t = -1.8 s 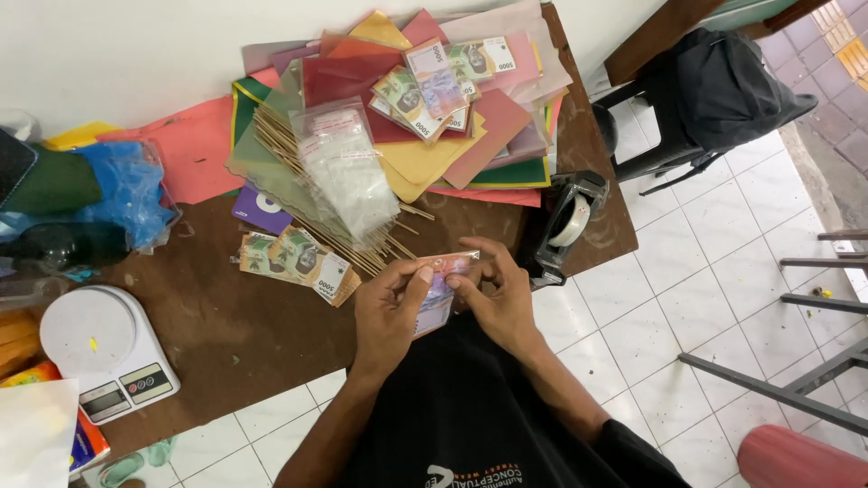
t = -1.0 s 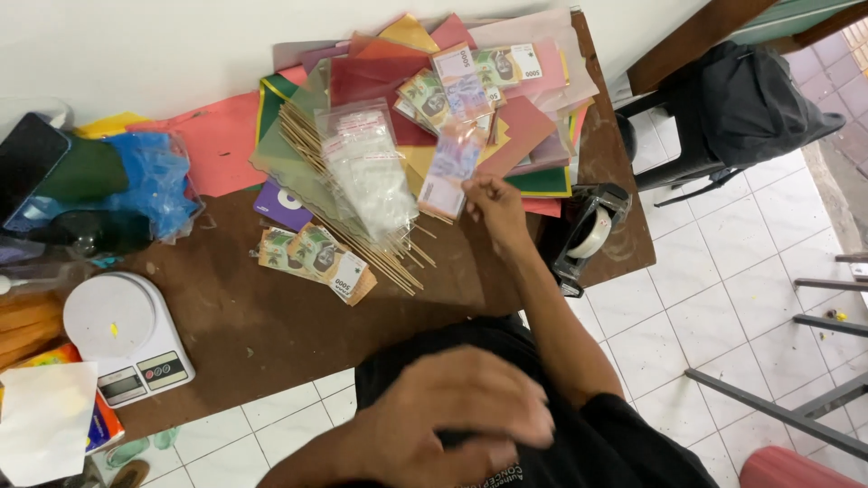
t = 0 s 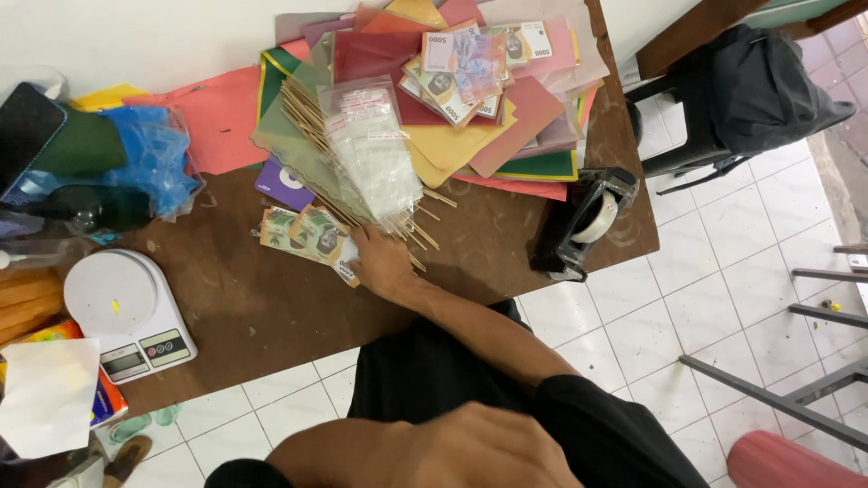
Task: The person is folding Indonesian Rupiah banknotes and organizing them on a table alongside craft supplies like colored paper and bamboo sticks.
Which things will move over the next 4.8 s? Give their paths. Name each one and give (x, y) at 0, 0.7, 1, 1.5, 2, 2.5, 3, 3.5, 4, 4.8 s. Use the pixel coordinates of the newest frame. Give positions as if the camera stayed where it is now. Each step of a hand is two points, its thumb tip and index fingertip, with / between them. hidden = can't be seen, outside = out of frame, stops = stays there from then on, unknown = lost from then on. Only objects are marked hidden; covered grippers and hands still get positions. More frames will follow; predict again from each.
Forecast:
5000 rupiah banknote: (339, 248) (356, 255) (349, 259) (369, 257) (377, 267) (364, 286) (389, 249) (436, 278) (412, 279) (433, 276)
left hand: outside (378, 254)/(371, 253) (352, 242)/(373, 245) (351, 225)/(368, 255) (356, 217)/(375, 221) (365, 219)/(383, 248) (383, 235)/(393, 244) (432, 319)/(425, 312) (358, 260)/(371, 271) (380, 239)/(386, 238)
right hand: (350, 264)/(355, 235) (398, 282)/(390, 277) (373, 269)/(387, 245) (401, 265)/(403, 260) (392, 298)/(394, 296) (376, 310)/(396, 314) (404, 272)/(404, 279) (441, 260)/(441, 278) (444, 275)/(443, 293) (481, 266)/(477, 286)

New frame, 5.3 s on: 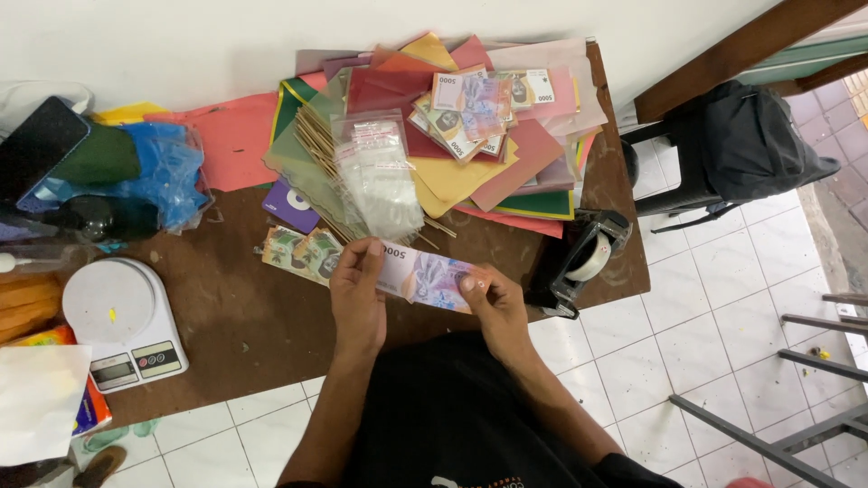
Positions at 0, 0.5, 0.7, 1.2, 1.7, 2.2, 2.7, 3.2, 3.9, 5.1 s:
5000 rupiah banknote: (426, 278) (455, 253) (460, 253) (505, 270) (525, 331) (528, 355) (536, 359) (540, 358) (560, 332) (571, 344)
clear plastic sleeve: hidden (377, 179) (380, 176) (400, 261) (437, 335) (446, 360) (459, 368) (461, 360) (467, 351) (468, 349)
left hand: (374, 246)/(380, 245) (386, 176)/(371, 164) (388, 175)/(382, 173) (402, 242)/(396, 233) (425, 309)/(419, 300) (438, 335)/(442, 332) (431, 350)/(459, 345) (474, 371)/(469, 340) (471, 356)/(462, 292) (463, 335)/(470, 324)
right hand: (459, 271)/(457, 288) (482, 258)/(477, 255) (486, 264)/(483, 256) (543, 286)/(545, 276) (567, 351)/(582, 338) (574, 365)/(584, 357) (579, 366)/(582, 350) (574, 363)/(576, 344) (525, 334)/(527, 320) (538, 339)/(543, 329)

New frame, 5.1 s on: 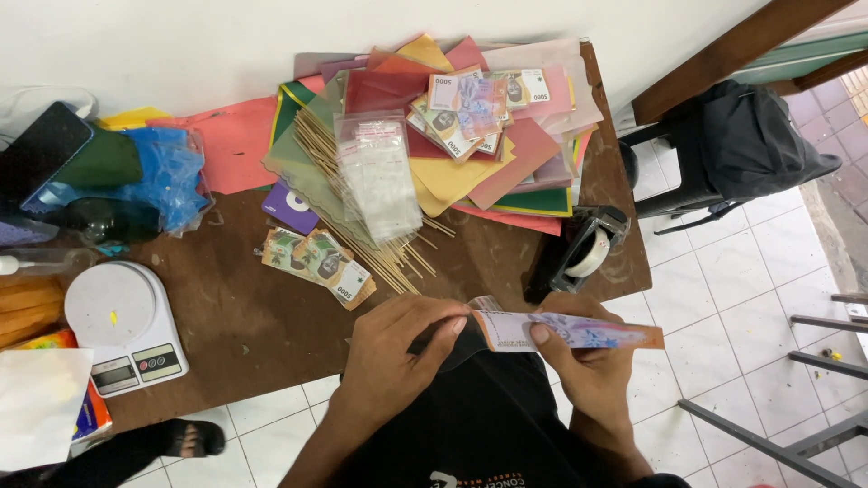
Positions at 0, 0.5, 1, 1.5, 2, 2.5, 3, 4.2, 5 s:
5000 rupiah banknote: (570, 331) (576, 322) (564, 320) (567, 321) (562, 331) (549, 342) (545, 344) (542, 335) (527, 353)
right hand: (535, 326)/(541, 317) (541, 316)/(547, 308) (527, 318)/(528, 312) (532, 319)/(537, 306) (523, 326)/(533, 304) (516, 315)/(517, 309) (516, 316)/(518, 312) (502, 306)/(508, 311) (489, 323)/(498, 320)

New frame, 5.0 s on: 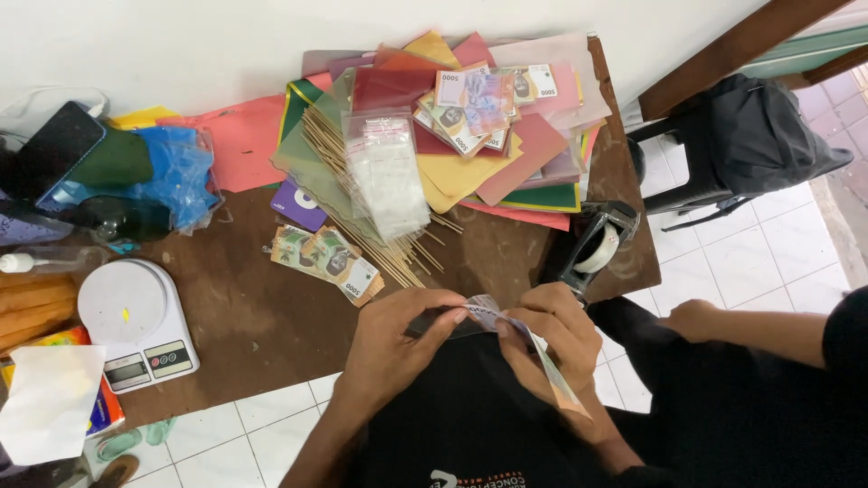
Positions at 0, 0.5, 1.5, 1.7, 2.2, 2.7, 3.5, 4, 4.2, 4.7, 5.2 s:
5000 rupiah banknote: (537, 347) (532, 308) (495, 290) (497, 289) (489, 283) (480, 288) (471, 293) (467, 306) (465, 305) (457, 308) (447, 317)
left hand: (464, 314)/(464, 302) (453, 304)/(459, 304) (459, 296)/(465, 287) (458, 294)/(467, 286) (457, 293)/(467, 284) (459, 294)/(466, 288) (460, 290)/(465, 287) (461, 291)/(467, 283) (465, 291)/(470, 284) (457, 288)/(464, 281) (445, 278)/(460, 274)
right hand: (498, 318)/(507, 315) (506, 306)/(507, 301) (483, 296)/(487, 295) (476, 298)/(486, 297) (481, 287)/(488, 295) (481, 287)/(481, 286) (476, 291)/(474, 289) (480, 291)/(481, 294) (477, 293)/(477, 290) (480, 294)/(480, 282) (461, 297)/(461, 282)

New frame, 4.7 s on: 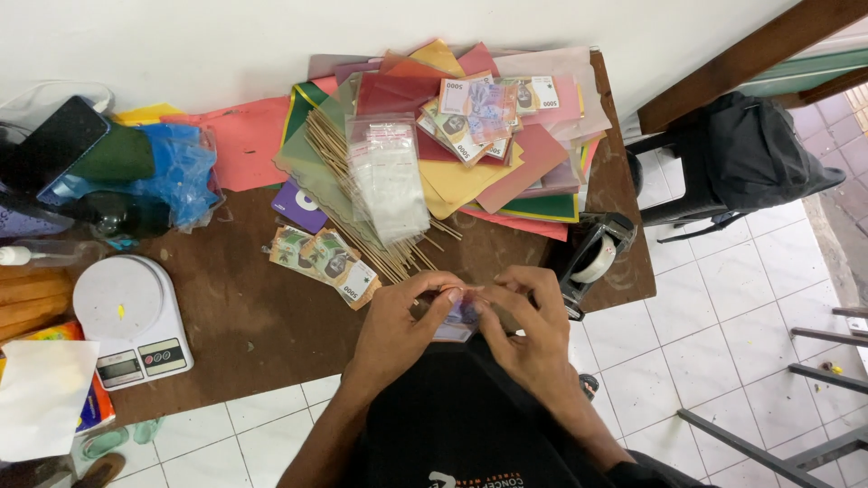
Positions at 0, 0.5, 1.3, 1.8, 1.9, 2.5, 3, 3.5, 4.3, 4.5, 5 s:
5000 rupiah banknote: (457, 314) (447, 322) (442, 322) (442, 326) (445, 326) (457, 336) (450, 328) (453, 316) (447, 309) (447, 308) (447, 319)
left hand: (458, 294)/(464, 287) (446, 284)/(461, 281) (445, 283)/(459, 278) (430, 272)/(445, 269) (430, 272)/(445, 269) (452, 294)/(461, 286) (446, 294)/(460, 282) (451, 290)/(458, 281) (442, 286)/(450, 279) (442, 283)/(450, 278) (439, 293)/(449, 291)
right hand: (480, 301)/(481, 289) (461, 303)/(462, 289) (451, 311)/(456, 301) (467, 304)/(477, 266) (463, 304)/(464, 279) (497, 294)/(486, 279) (478, 303)/(476, 299) (484, 295)/(483, 293) (547, 281)/(549, 270) (579, 297)/(621, 294) (536, 297)/(573, 294)

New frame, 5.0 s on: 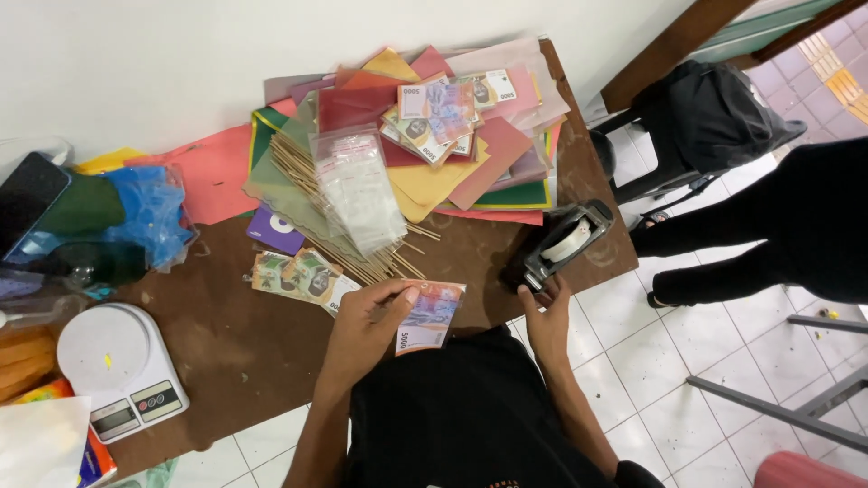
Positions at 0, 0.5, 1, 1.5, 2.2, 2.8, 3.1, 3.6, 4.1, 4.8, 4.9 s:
5000 rupiah banknote: (427, 317) (440, 330) (433, 333) (427, 331) (425, 333) (424, 337) (422, 321) (430, 317) (431, 311) (425, 313) (415, 308)
clear plastic sleeve: (427, 317) (440, 330) (433, 333) (427, 331) (425, 333) (424, 337) (422, 321) (430, 317) (431, 311) (425, 313) (415, 308)
left hand: (415, 293)/(426, 289) (429, 307)/(437, 304) (424, 310)/(432, 305) (417, 311)/(426, 306) (418, 310)/(426, 305) (410, 312)/(420, 304) (405, 301)/(416, 293) (420, 300)/(432, 288) (423, 295)/(434, 282) (405, 289)/(418, 281) (393, 286)/(403, 277)
right hand: (520, 284)/(557, 276) (541, 279)/(538, 279) (535, 286)/(532, 290) (531, 296)/(526, 296) (517, 292)/(516, 298) (481, 313)/(483, 312) (474, 320)/(505, 267) (444, 311)/(462, 260) (444, 294)/(459, 245) (430, 297)/(443, 251) (425, 303)/(436, 257)

